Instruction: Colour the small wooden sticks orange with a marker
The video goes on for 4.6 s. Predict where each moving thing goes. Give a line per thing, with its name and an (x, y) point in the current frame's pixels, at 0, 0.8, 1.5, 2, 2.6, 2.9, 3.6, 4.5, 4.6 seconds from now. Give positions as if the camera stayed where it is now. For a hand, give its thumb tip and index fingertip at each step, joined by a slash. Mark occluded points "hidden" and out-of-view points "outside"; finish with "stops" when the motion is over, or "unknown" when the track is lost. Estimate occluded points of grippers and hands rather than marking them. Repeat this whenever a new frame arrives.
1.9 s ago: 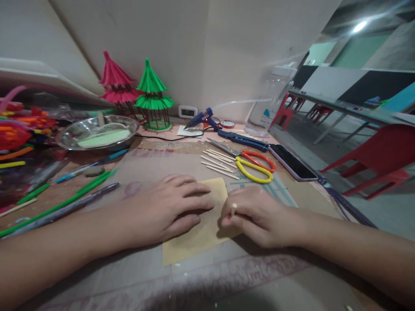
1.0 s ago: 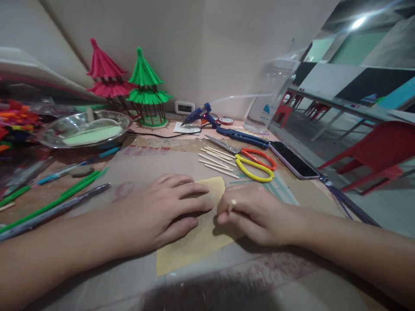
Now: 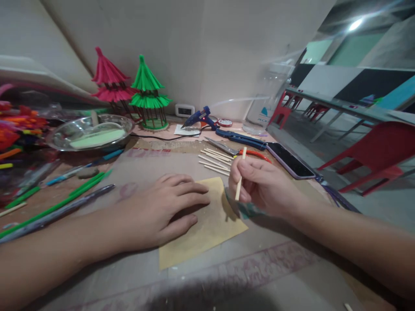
yellow sandpaper sheet: (201, 225) (191, 198) (103, 142) (105, 147) (94, 137) stops
bunch of small wooden sticks: (216, 162) (216, 162) (216, 162) (214, 158) (212, 153) (213, 151) (212, 153) (186, 158) (187, 160)
left hand: (197, 218)/(212, 205) (178, 208)/(192, 177) (90, 124)/(84, 119) (125, 133)/(120, 133) (173, 171)/(176, 160) (237, 292)/(243, 265) (200, 178)/(199, 187) (184, 159)/(194, 162) (185, 160)/(194, 162)
right hand: (230, 168)/(235, 188) (220, 161)/(217, 162) (220, 163)/(219, 148) unknown

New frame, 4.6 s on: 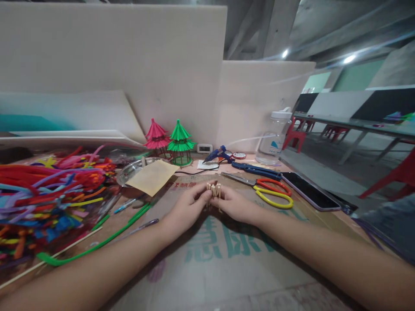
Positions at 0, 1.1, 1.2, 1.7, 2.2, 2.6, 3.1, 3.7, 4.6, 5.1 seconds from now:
bunch of small wooden sticks: (215, 191) (214, 196) (214, 196) (210, 196) (206, 197) (208, 191) (211, 194) (211, 190) (207, 194) (206, 196)
left hand: (215, 192)/(221, 193) (221, 203)/(222, 190) (222, 204)/(224, 191) (219, 197)/(218, 205) (216, 188)/(219, 193) (212, 184)/(220, 184) (213, 186)/(219, 182) (215, 190)/(218, 185) (225, 196)/(225, 200) (221, 195)/(225, 204)
right hand: (205, 200)/(205, 200) (205, 208)/(199, 211) (206, 210)/(198, 211) (202, 213)/(204, 211) (205, 198)/(210, 205) (203, 198)/(204, 202) (205, 197)/(207, 201) (207, 197)/(204, 202) (205, 207)/(198, 210) (207, 208)/(199, 209)

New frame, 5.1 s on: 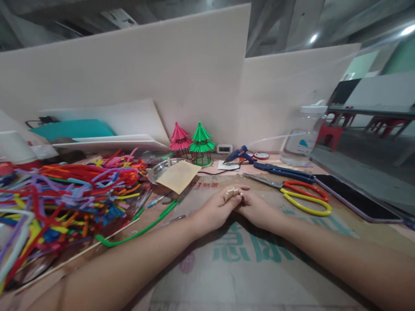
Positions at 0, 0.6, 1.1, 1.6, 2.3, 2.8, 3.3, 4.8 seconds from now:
bunch of small wooden sticks: (232, 194) (231, 192) (232, 196) (233, 201) (230, 199) (232, 198) (233, 197) (248, 172)
left hand: (248, 195)/(250, 203) (243, 191)/(244, 196) (237, 197)/(241, 196) (240, 201)/(243, 197) (241, 197)/(235, 206) (239, 201)/(239, 208) (239, 200)/(242, 208) (241, 210)/(242, 196)
right hand: (231, 207)/(223, 208) (226, 208)/(224, 211) (227, 206)/(230, 213) (227, 210)/(227, 219) (236, 195)/(231, 187) (234, 194)/(234, 199) (232, 193)/(230, 197) (240, 178)/(238, 184)

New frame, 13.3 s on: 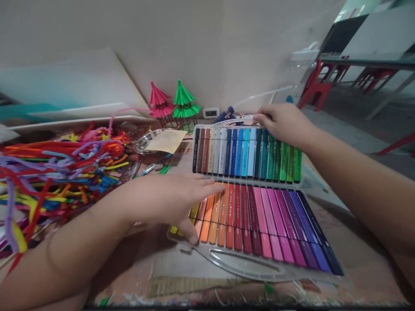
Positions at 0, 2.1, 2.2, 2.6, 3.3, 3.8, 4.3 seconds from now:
clear plastic marker case: (246, 182) (243, 182) (244, 181) (242, 195) (229, 183) (214, 149) (215, 154)
orange marker: (207, 217) (206, 202) (198, 199) (148, 93) (194, 158) (161, 125) (156, 145)
left hand: (196, 239)/(222, 192) (210, 226)/(213, 215) (222, 210)/(221, 214) (142, 72)/(159, 107) (200, 170)/(195, 167) (182, 133)/(181, 130) (178, 146)/(188, 139)
right hand: (254, 117)/(255, 124) (255, 115)/(253, 122) (255, 114)/(253, 122) (256, 158)/(265, 159) (235, 213)/(233, 212) (225, 130)/(224, 130) (223, 129)/(217, 127)

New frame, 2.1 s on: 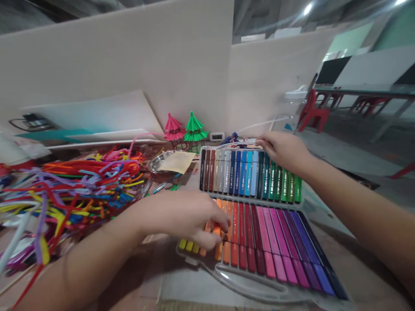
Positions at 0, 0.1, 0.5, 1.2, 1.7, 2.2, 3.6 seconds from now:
clear plastic marker case: (250, 202) (251, 202) (250, 215) (236, 203) (223, 171) (224, 175) (226, 171)
orange marker: (216, 220) (210, 216) (179, 132) (204, 177) (181, 150) (173, 166) (170, 165)
left hand: (220, 244)/(223, 234) (231, 228)/(230, 233) (179, 123)/(184, 141) (209, 189)/(205, 186) (197, 157)/(195, 154) (192, 168)/(200, 162) (191, 166)/(195, 167)
right hand: (258, 142)/(257, 146) (258, 141)/(257, 147) (260, 182)/(269, 182) (244, 234)/(241, 233) (232, 155)/(232, 154) (231, 153)/(225, 151) (236, 148)/(232, 150)

